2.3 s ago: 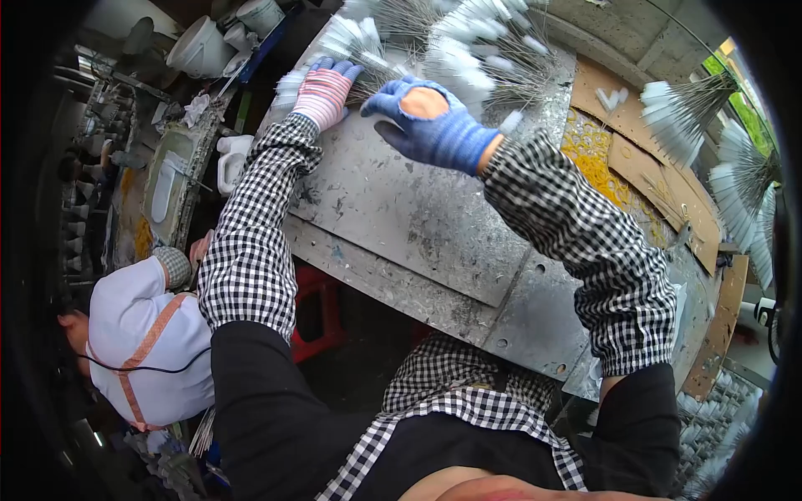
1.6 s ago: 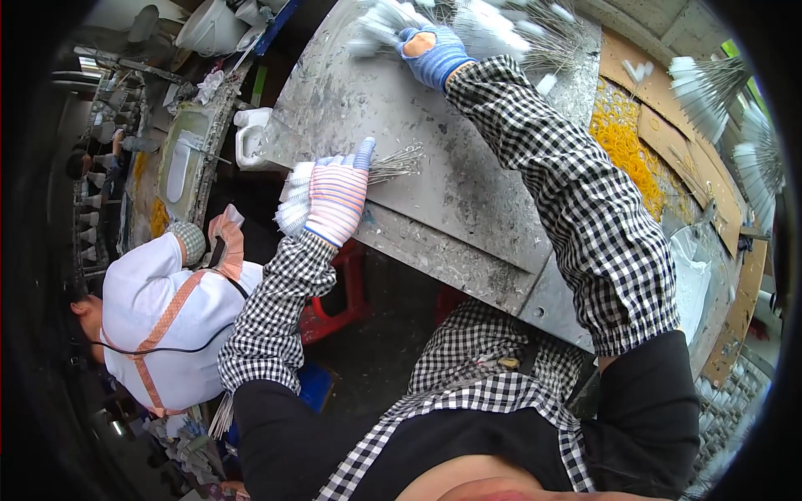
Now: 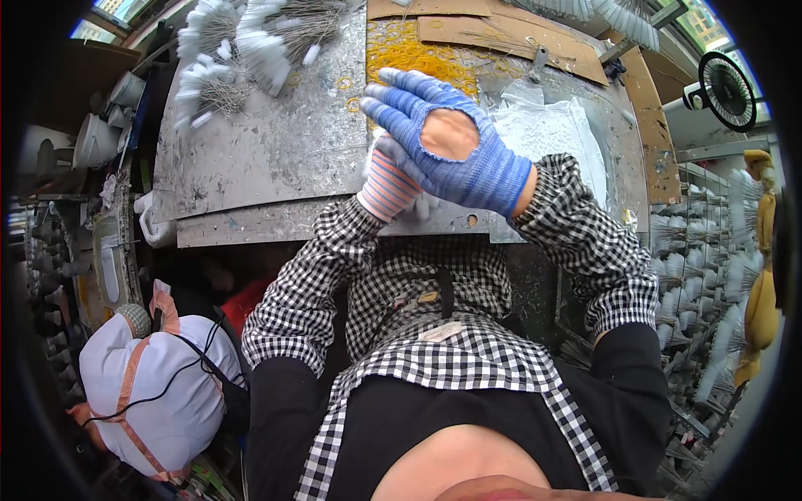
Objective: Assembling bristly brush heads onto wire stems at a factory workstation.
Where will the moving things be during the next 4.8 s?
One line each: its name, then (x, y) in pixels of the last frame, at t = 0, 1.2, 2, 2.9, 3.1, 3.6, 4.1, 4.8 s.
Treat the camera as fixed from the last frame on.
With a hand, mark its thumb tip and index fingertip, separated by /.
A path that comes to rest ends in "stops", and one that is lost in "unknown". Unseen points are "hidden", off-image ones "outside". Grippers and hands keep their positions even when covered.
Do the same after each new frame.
bundle of white-bristled wire brushes: (403, 175) (409, 164) (378, 153) (423, 209) (410, 239) (416, 237) (407, 234) (504, 165)
left hand: (395, 132)/(419, 118) (435, 149)/(425, 123) (387, 129)/(374, 111) (416, 255)/(413, 211) (418, 283)/(415, 259) (405, 289)/(410, 283) (424, 284)/(418, 261) (363, 290)/(359, 286)
right hand: (384, 148)/(361, 98) (453, 149)/(439, 130) (404, 220)/(410, 99) (419, 256)/(420, 213) (421, 290)/(413, 252) (441, 278)/(437, 245) (428, 272)/(436, 227) (481, 211)/(489, 183)

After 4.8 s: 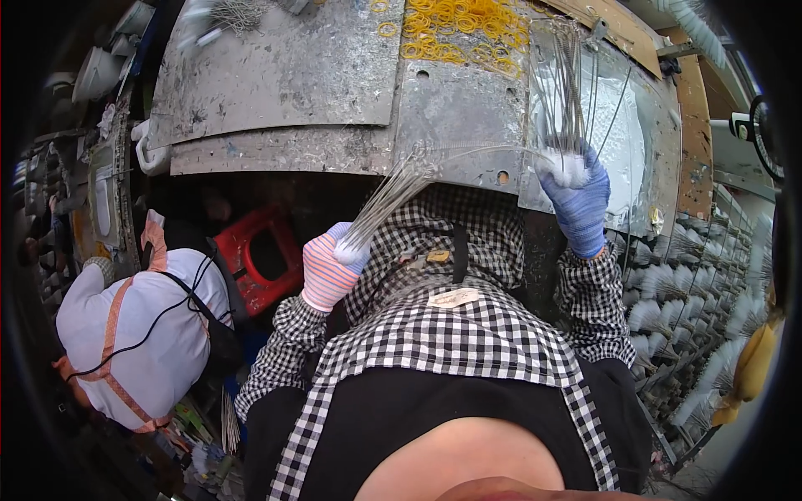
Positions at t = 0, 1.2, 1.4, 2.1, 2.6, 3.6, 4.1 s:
bundle of white-bristled wire brushes: (564, 125) (449, 238) (455, 230) (475, 100) (490, 158) (465, 113) hidden
left hand: (377, 235)/(373, 230) (466, 249)/(468, 207) (494, 237)/(486, 207) (527, 80)/(520, 68) (490, 26)/(489, 10) (477, 93)/(509, 81) (525, 86)/(544, 77)
right hand: (529, 170)/(541, 141) (451, 293)/(430, 233) (461, 291)/(439, 219) (539, 92)/(532, 28) (371, 179)/(308, 64) (437, 112)/(439, 90) (431, 110)/(441, 78)

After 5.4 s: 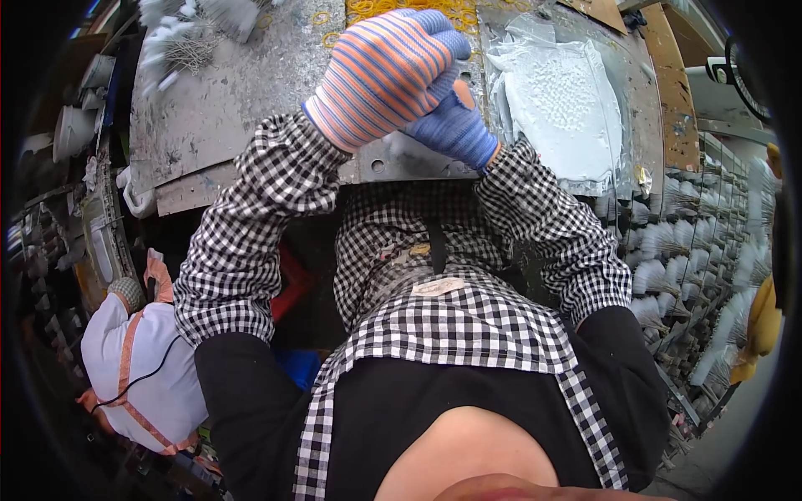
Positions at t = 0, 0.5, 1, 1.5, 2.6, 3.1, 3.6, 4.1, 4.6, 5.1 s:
bundle of white-bristled wire brushes: hidden (411, 117) hidden hidden hidden hidden hidden hidden (599, 109) (306, 60)
left hand: (447, 66)/(459, 56) (429, 89)/(453, 77) (601, 116)/(617, 110) (634, 107)/(639, 105) (631, 111)/(639, 107) (635, 124)/(640, 121) (638, 133)/(642, 128) (636, 128)/(641, 124) (634, 131)/(637, 64) (375, 105)/(372, 98)
right hand: (387, 121)/(393, 102) (374, 138)/(379, 108) (512, 117)/(528, 97) (553, 94)/(574, 75) (535, 106)/(551, 84) (537, 109)/(561, 84) (536, 112)/(563, 83) (539, 111)/(564, 84) (527, 93)/(550, 65) (420, 74)/(413, 56)

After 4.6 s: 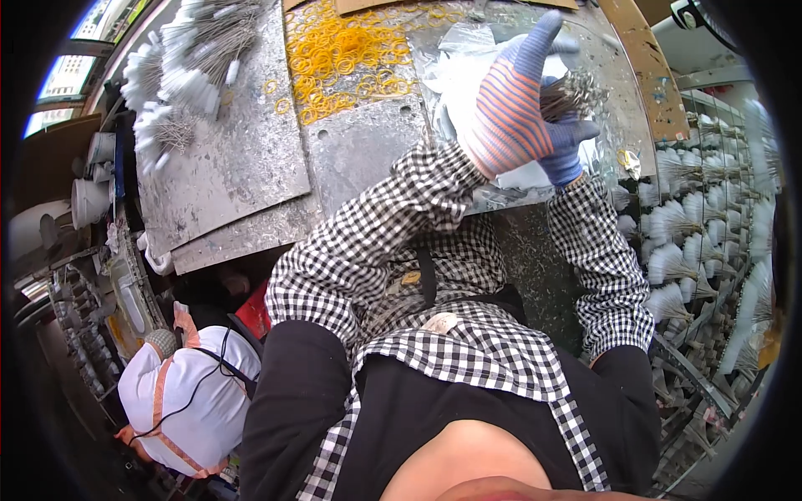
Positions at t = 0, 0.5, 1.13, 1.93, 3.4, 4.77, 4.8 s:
bundle of white-bristled wire brushes: (561, 106) (272, 128) (248, 143) (341, 174) (364, 162) (300, 172) (300, 172)
yellow rubber band: hidden hidden (322, 86) (381, 88) hidden hidden hidden
left hand: (597, 123)/(579, 44) (344, 155)/(341, 149) (318, 112)/(311, 87) (397, 186)/(397, 164) (344, 174)/(384, 148) (284, 195)/(300, 169) (280, 196)/(297, 169)
right hand: (492, 106)/(506, 70) (378, 116)/(369, 100) (332, 87)/(330, 80) (350, 89)/(363, 35) (538, 132)/(537, 112) (474, 188)/(470, 182) (475, 189)/(470, 182)

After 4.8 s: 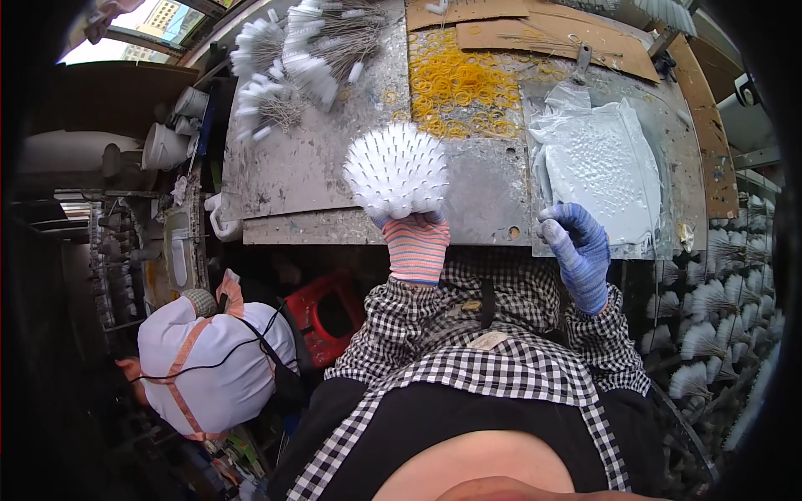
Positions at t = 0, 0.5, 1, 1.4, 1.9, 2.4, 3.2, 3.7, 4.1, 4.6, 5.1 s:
bundle of white-bristled wire brushes: (397, 178) (386, 182) (382, 185) (423, 190) (428, 167) (460, 161) (466, 144) (441, 120) (457, 169) (387, 172) (349, 178)
yellow rubber band: hidden hidden hidden hidden (364, 119) (432, 85) (414, 65) (404, 53) hidden hidden hidden
left hand: (375, 193)/(395, 174) (351, 200)/(369, 175) (350, 205)/(364, 177) (404, 209)/(425, 191) (408, 137)/(424, 135) (477, 170)/(473, 121) (464, 140)/(469, 98) (457, 118)/(453, 85) (482, 190)/(474, 159) (371, 190)/(386, 165) (321, 204)/(329, 174)
right hand: (547, 223)/(544, 218) (540, 231)/(536, 225) (535, 235)/(533, 229) (534, 234)/(532, 228) (531, 195)/(533, 177) (501, 190)/(497, 169) (510, 173)/(497, 167) (503, 154)/(486, 142) (593, 141)/(585, 120) (553, 201)/(544, 185) (533, 207)/(525, 193)

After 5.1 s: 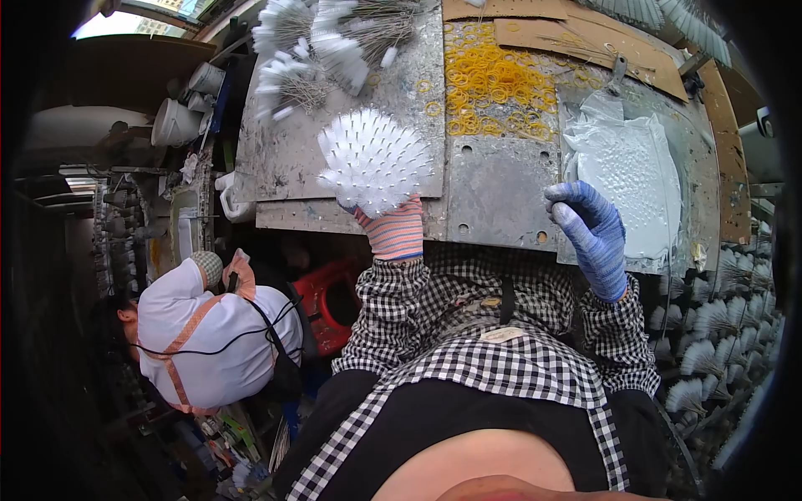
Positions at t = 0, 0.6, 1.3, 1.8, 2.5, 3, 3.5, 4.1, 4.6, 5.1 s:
bundle of white-bristled wire brushes: (375, 165) (357, 168) (384, 65) (527, 90) (320, 55) (319, 56) (347, 44) outside outside outside
yellow rubber band: hidden (290, 195) (321, 26) (531, 29) (269, 18) (268, 29) hidden hidden hidden hidden
left hand: (343, 189)/(355, 159) (302, 191)/(345, 137) (416, 39)/(379, 27) (550, 57)/(532, 41) (289, 7)/(293, 9) (294, 15)/(285, 19) outside outside outside (293, 102)/(303, 59)
right hand: (559, 210)/(552, 196) (556, 206)/(548, 193) (480, 135)/(469, 114) (549, 139)/(560, 131) outside outside outside unknown

